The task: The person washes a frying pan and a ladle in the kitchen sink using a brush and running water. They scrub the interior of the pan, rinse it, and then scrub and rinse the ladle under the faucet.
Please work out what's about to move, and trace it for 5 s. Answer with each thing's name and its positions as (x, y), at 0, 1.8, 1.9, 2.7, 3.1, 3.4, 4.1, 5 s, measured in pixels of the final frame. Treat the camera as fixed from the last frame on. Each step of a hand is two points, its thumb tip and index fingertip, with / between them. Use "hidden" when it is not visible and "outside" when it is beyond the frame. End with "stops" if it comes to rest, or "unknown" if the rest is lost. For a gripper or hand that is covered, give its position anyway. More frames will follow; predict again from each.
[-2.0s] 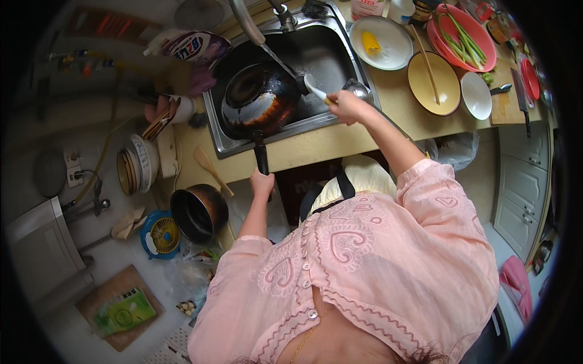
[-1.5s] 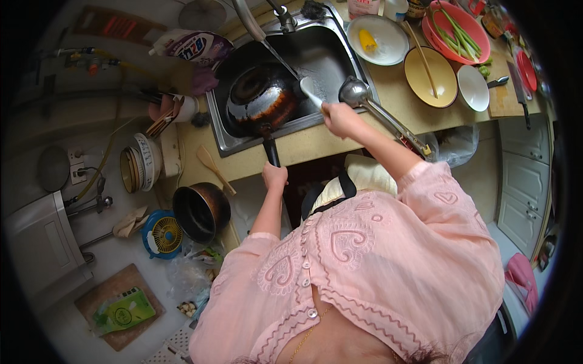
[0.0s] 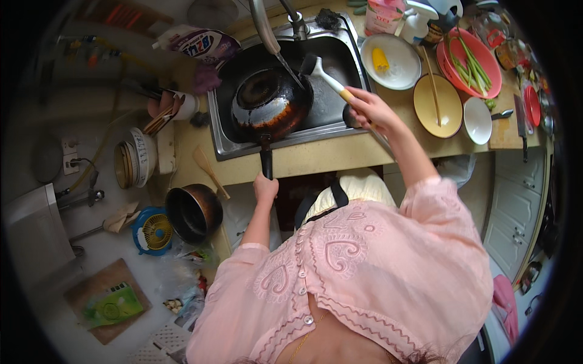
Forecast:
white dish brush with yellow handle: (337, 86) (316, 81) (312, 72) (329, 113) (310, 94) (316, 77) (337, 112) (345, 121)
left hand: (272, 179)/(268, 178) (269, 178)/(267, 176) (270, 177)/(268, 175) (279, 177)/(275, 176) (279, 177)/(276, 176) (278, 179)/(274, 178) (281, 177)/(278, 175) (297, 171)/(292, 173)
right hand: (351, 99)/(344, 90) (334, 93)/(328, 87) (325, 82)/(321, 77) (337, 130)/(335, 122) (324, 110)/(323, 104) (326, 90)/(325, 90) (345, 133)/(345, 121) (353, 141)/(352, 128)

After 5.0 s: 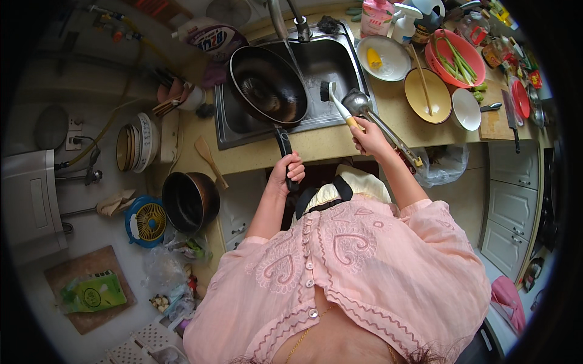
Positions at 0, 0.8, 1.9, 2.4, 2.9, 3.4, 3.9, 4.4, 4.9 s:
black frying pan: (269, 86) (286, 85) (279, 88) (277, 87) (279, 88) (281, 86) (281, 88) (289, 85) (282, 88)
white dish brush with yellow handle: (343, 111) (339, 92) (307, 75) (304, 82) (326, 92) (323, 98) (322, 99) (331, 63) (319, 72)
left hand: (297, 157)/(292, 158) (300, 152)/(302, 158) (309, 158)/(305, 160) (291, 160)/(279, 158) (281, 162)/(276, 160) (278, 165)/(275, 161) (281, 163)/(276, 159) (266, 168)/(265, 159) (264, 170)/(263, 161)
right hand: (351, 129)/(350, 119) (349, 115)/(349, 97) (319, 83)/(316, 81) (328, 99)/(320, 88) (342, 121)/(342, 102) (337, 130)/(335, 108) (333, 129)/(333, 108) (342, 81)/(338, 67) (336, 100)/(330, 79)

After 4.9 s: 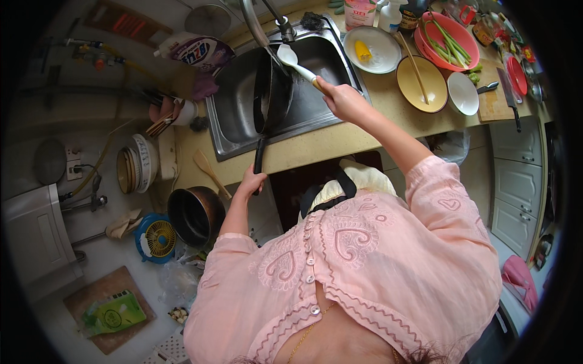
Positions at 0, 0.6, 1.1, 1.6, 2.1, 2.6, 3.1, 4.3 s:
white dish brush with yellow handle: (306, 74) (327, 67) (296, 102) (306, 111) (310, 107) (291, 75) (272, 95) (301, 74)
left hand: (265, 177)/(263, 168) (272, 172)/(268, 165) (285, 169)/(278, 165) (289, 173)/(280, 167) (288, 172)/(280, 167) (283, 170)/(277, 165) (285, 171)/(281, 166) (287, 171)/(280, 167)
right hand: (327, 100)/(318, 80) (347, 92)/(338, 76) (315, 106)/(307, 104) (325, 111)/(318, 113) (332, 105)/(327, 108) (301, 82)/(301, 83) (286, 101)/(284, 100) (314, 83)/(313, 82)

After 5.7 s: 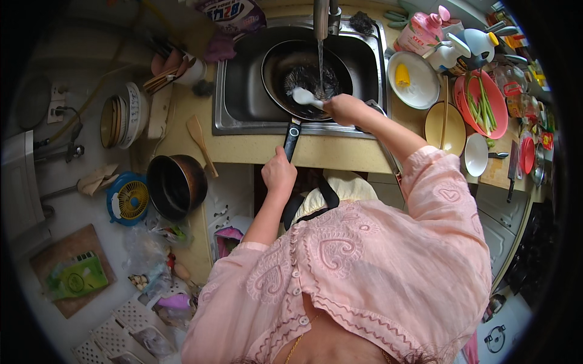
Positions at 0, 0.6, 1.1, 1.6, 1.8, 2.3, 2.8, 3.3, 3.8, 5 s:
black frying pan: (306, 81) (301, 79) (297, 79) (297, 80) (295, 80) (295, 80) (298, 81) (298, 80) (296, 79) (282, 80)
white dish brush with yellow handle: (320, 104) (311, 73) (336, 92) (334, 84) (326, 90) (360, 94) (397, 123) (395, 123) hidden (397, 129)
left hand: (284, 162)/(280, 156) (285, 158)/(280, 152) (286, 157)/(280, 152) (280, 162)/(274, 156) (278, 166)/(272, 159) (278, 163)/(271, 157) (275, 160)/(269, 154) (276, 161)/(270, 155) (278, 165)/(271, 160) (294, 150)/(292, 147)
right hand: (337, 112)/(332, 111) (316, 82)/(314, 82) (356, 95)/(342, 93) (344, 95)/(340, 93) (342, 98)/(338, 97) (378, 120)/(382, 106) (408, 153)/(415, 146) (401, 135)/(407, 125) (331, 38)/(332, 31) (279, 145)/(277, 148)

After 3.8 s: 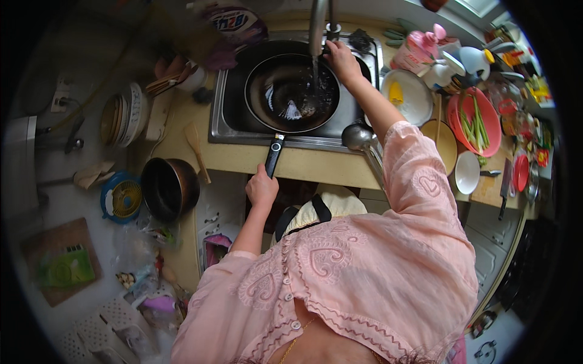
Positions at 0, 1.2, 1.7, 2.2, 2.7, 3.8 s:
black frying pan: (291, 94) (278, 93) (277, 97) (274, 108) (273, 120) (260, 133)
left hand: (269, 177)/(263, 171) (285, 163)/(284, 159) (295, 170)/(299, 168) (314, 193)/(315, 193) (326, 206)/(326, 205) (327, 206)/(328, 207)
right hand: (328, 55)/(329, 47) (271, 157)/(269, 160) (278, 161)/(281, 162) (294, 185)/(293, 181) (310, 197)/(310, 194) (311, 203)/(309, 192)

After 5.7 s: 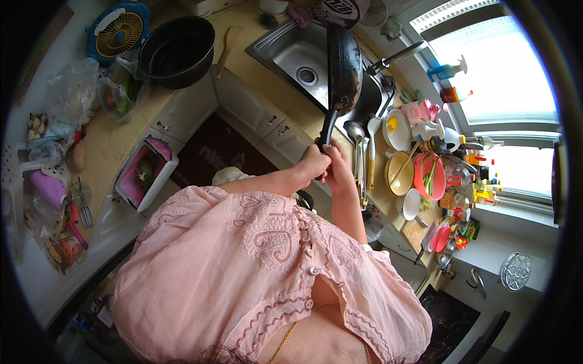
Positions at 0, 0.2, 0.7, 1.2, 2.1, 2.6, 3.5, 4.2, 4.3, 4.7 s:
black frying pan: (343, 70) (343, 70) (341, 69) (340, 69) (336, 69) (336, 69) (333, 70) stops

